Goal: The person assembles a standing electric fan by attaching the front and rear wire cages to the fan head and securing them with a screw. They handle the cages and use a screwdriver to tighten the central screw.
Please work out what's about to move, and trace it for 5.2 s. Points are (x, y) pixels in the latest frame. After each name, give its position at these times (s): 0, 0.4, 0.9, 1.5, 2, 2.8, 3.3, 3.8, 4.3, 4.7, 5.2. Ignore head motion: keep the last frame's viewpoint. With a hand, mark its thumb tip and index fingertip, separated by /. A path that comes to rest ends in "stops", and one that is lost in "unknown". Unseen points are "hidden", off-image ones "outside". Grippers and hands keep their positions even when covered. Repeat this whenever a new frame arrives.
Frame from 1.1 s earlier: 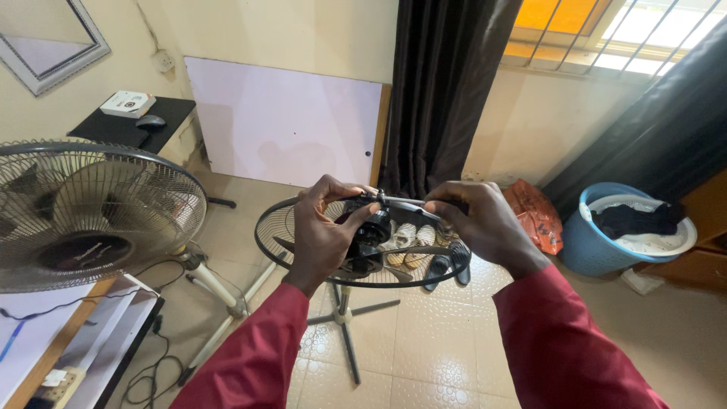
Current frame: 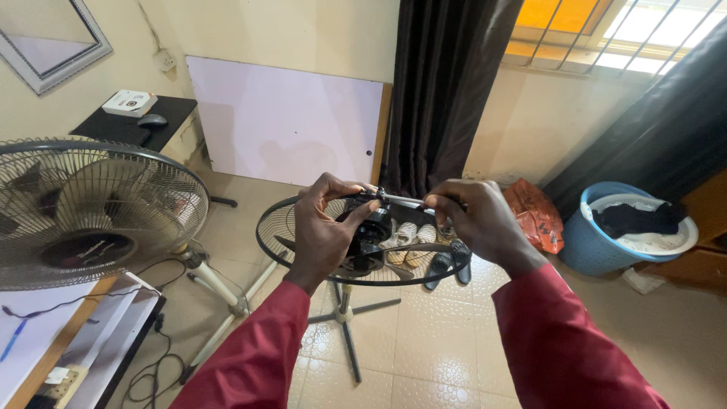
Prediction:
black-handled screwdriver: (423, 204) (517, 197) (490, 254) (492, 262) (472, 294) (437, 312) (457, 315) (517, 301) (513, 296) (522, 287) (506, 271)
black-rimmed open wire fan cage: (362, 239) (360, 241) (373, 244) (367, 253) (359, 252) (369, 255) (378, 259) (361, 267) (367, 264) (360, 262) (354, 260)
left hand: (378, 204)/(359, 195) (376, 209)/(353, 178) (292, 227)/(289, 205) (275, 233)/(269, 221) (276, 274)/(272, 265) (293, 275)/(292, 280) (286, 274)/(286, 273) (255, 254)/(250, 245) (263, 248)/(258, 240) (267, 244)/(261, 234) (283, 231)/(277, 202)
right hand: (430, 201)/(429, 206) (484, 213)/(496, 215) (462, 269)/(474, 257) (466, 271)/(485, 277) (438, 293)/(453, 288) (420, 302)/(441, 297) (434, 303)/(456, 307) (479, 290)/(500, 306) (482, 291)/(501, 303) (484, 282)/(506, 290) (472, 267)/(494, 273)

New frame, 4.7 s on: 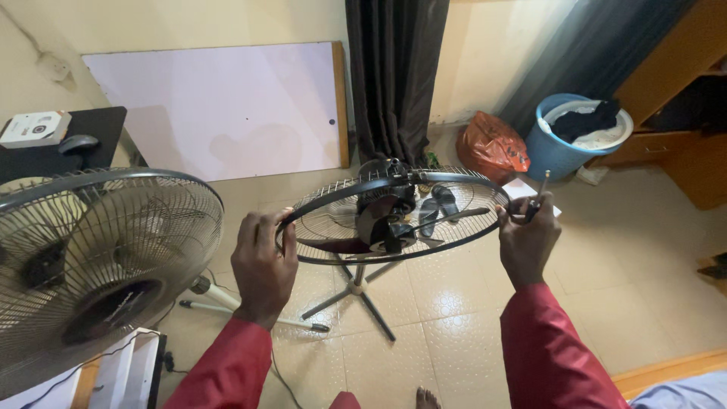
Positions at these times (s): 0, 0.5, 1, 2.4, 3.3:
black-handled screwdriver: (536, 201) (525, 189) (472, 161) (449, 229) outside
black-rimmed open wire fan cage: (393, 216) (391, 214) (359, 207) (348, 186) (338, 250)
left hand: (291, 223)/(284, 214) (305, 205)/(294, 176) (323, 168)/(324, 154) (290, 238)/(291, 230) (415, 360)/(414, 341)
right hand: (499, 206)/(523, 208) (490, 195)/(515, 193) (458, 167)/(474, 169) (423, 226)/(438, 229) outside

